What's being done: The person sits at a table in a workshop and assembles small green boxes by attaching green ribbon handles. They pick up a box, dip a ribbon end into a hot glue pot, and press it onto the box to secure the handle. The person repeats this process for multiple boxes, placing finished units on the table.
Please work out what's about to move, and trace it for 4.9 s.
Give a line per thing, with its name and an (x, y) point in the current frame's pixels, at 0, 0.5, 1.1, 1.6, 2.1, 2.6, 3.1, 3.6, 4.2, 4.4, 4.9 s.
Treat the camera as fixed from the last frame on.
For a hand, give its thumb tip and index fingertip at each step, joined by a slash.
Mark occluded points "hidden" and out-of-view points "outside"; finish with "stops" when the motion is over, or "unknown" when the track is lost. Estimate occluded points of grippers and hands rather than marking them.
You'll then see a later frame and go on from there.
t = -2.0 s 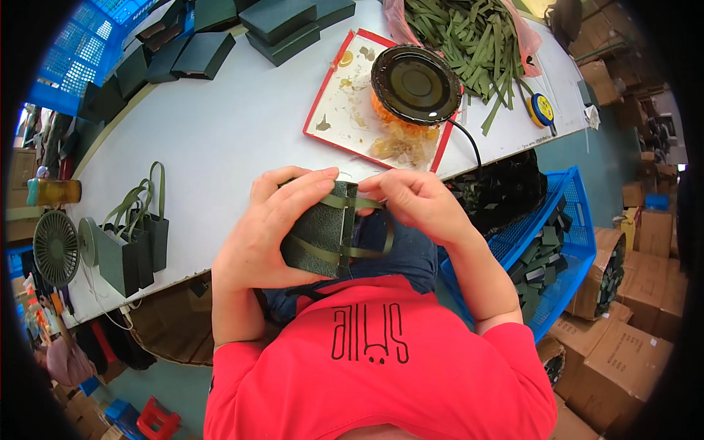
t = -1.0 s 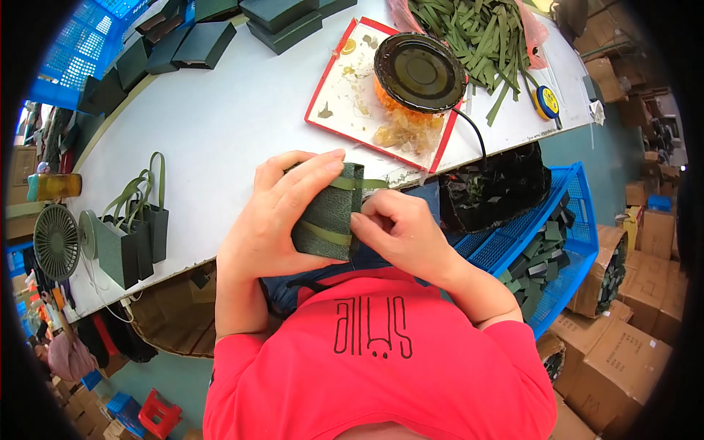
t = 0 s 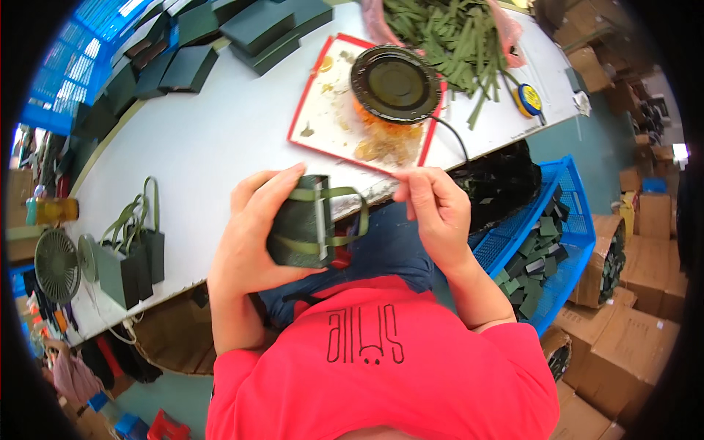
green box with ribbon handles: (301, 221) (237, 207) (108, 263) (112, 267) hidden hidden hidden hidden hidden hidden hidden
stack of dark green boxes: (275, 32) (275, 32) (275, 32) (275, 32) (275, 32) (275, 32) (253, 43) (166, 146) stops
olive green ribbon strip: hidden hidden (488, 114) (487, 110) (494, 94) (494, 97) (491, 95) (480, 92) (486, 96) (489, 98) (486, 89)
left hand: (317, 261)/(298, 174) (263, 237)/(241, 178) (128, 252)/(82, 243) (169, 233)/(159, 223) (149, 324)/(142, 327) (264, 69)/(253, 31) (307, 44)/(308, 14) (220, 122)/(206, 85) unknown
right hand: (405, 182)/(397, 178) (487, 118)/(480, 103) (493, 106)/(491, 102) (491, 100)/(488, 94) (497, 100)/(495, 95) (494, 103)/(491, 96) (490, 105)/(488, 100) (483, 97)/(484, 98) (484, 99)/(485, 104) (488, 102)/(489, 107) (484, 93)/(486, 95)

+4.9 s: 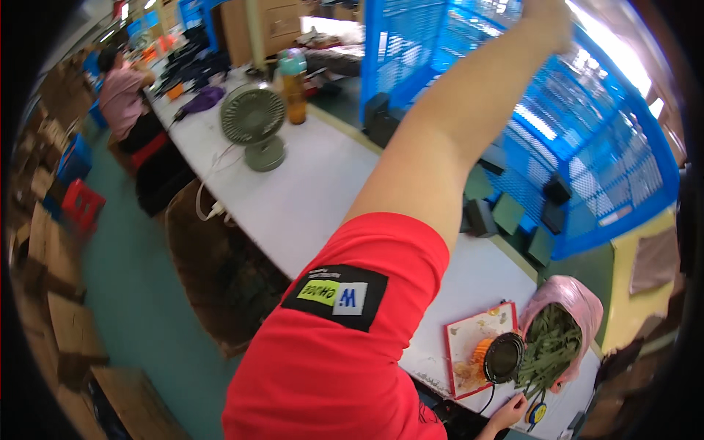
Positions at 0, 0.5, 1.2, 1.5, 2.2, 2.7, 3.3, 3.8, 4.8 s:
large blue plastic crate: (523, 121) (431, 123) (533, 142) (550, 161) (523, 162) stops
dark green textured box: hidden hidden hidden hidden (446, 177) (397, 313) (406, 293) stops
olive green ribbon strip: (525, 394) (523, 396) (520, 400) (519, 402) (519, 402) (521, 394) (541, 407) (529, 407) outside
left hand: (563, 37)/(563, 13) (584, 143)/(575, 130) (563, 48)/(557, 16) (548, 74)/(557, 42) (450, 193)/(453, 163) (377, 324)/(418, 314) (279, 330)/(273, 327) (252, 345)/(249, 343) (254, 351)/(253, 348)
right hand: (521, 395)/(520, 396) (524, 397)/(525, 397) (518, 399)/(517, 400) (513, 403)/(511, 406) (513, 403)/(511, 406) (516, 399)/(518, 397) (541, 415)/(544, 412) (527, 415)/(528, 412) outside

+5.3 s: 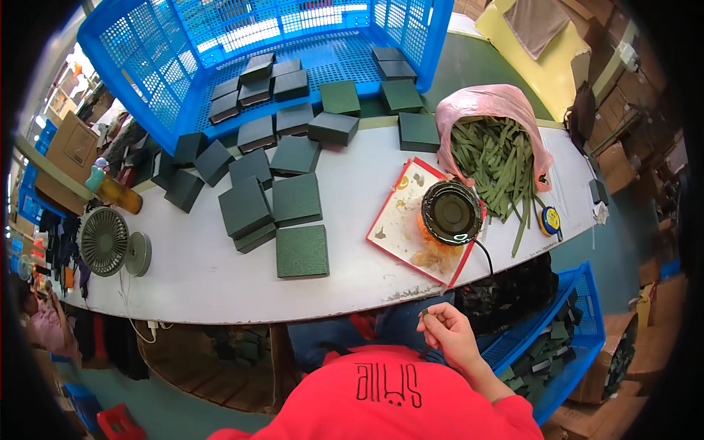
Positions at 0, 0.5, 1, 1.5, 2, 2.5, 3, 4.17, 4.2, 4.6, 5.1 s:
dark green textured box: (301, 252) (301, 252) (303, 252) (305, 268) (315, 272) (339, 266) (341, 267) (357, 292) (359, 294) (364, 301) (366, 309)
olive green ribbon strip: (424, 316) (419, 347) (436, 317) (435, 342) (435, 331) (463, 288) (456, 290) (399, 308) (392, 311) (399, 341) (389, 334)
left hand: (297, 397)/(300, 396) (316, 365)/(315, 364) (346, 281)/(337, 250) (328, 287)/(310, 252) (305, 302)/(319, 272) (346, 290)/(343, 241) (347, 289)/(345, 242) (361, 320)/(366, 258) (362, 322)/(368, 261) (366, 329)/(380, 271) (361, 326)/(381, 284)
right hand: (428, 318)/(424, 315) (420, 323)/(418, 321) (440, 311)/(436, 307) (445, 317)/(438, 313) (441, 308)/(436, 312) (476, 263)/(469, 262) (468, 247)/(464, 254) (403, 311)/(408, 313) (398, 314)/(403, 316) (379, 322)/(388, 327) (378, 325)/(382, 336)

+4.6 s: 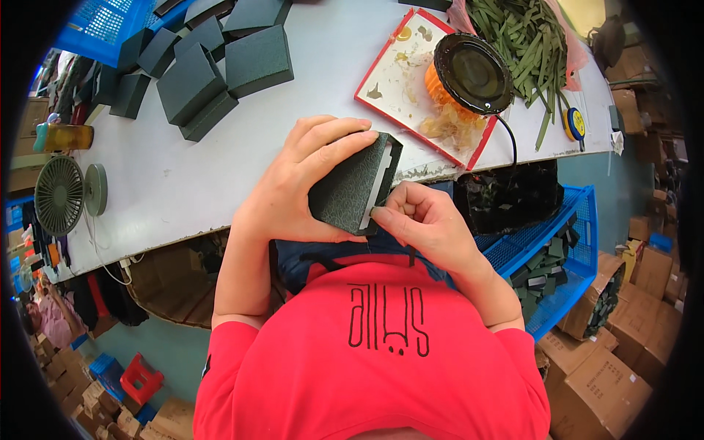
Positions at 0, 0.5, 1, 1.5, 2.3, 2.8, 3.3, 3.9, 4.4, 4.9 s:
dark green textured box: (354, 184) (357, 197) (352, 172) (330, 178) (342, 184) (347, 187) (351, 190) (357, 203) (360, 215) (355, 207)
olive green ribbon strip: (405, 244) (389, 232) (385, 200) (419, 188) (433, 184) (430, 184) (417, 220) (414, 244) (418, 245) (391, 210)
left hand: (358, 226)/(376, 137) (351, 222)/(378, 158) (357, 206)/(365, 130) (341, 217)/(335, 139) (349, 223)/(352, 149) unknown
right hand: (376, 215)/(389, 222) (374, 220)/(380, 234) (380, 235)/(366, 241) (495, 171)/(479, 154) (491, 127)/(479, 130) (488, 115)/(480, 128) (441, 173)/(440, 180) (394, 184)/(400, 196) (389, 198)/(409, 215) (411, 170)/(398, 175)

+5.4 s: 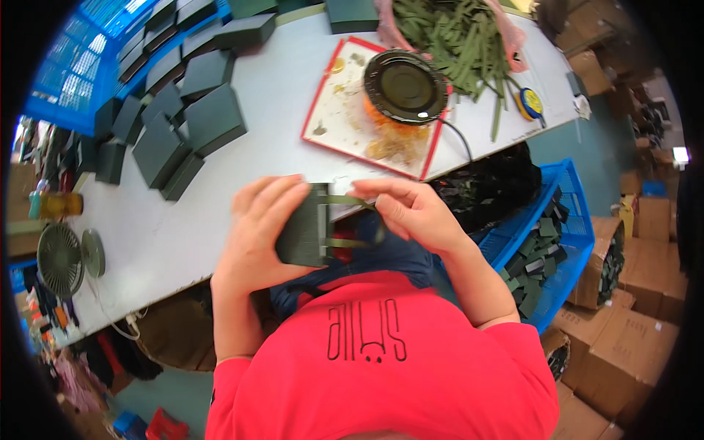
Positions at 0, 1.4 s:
dark green textured box: (304, 224) (232, 197)
olive green ribbon strip: (377, 223) (248, 191)
left hand: (309, 255)/(303, 186) (259, 234)/(248, 214)
right hand: (377, 194)/(365, 195) (493, 157)/(498, 165)

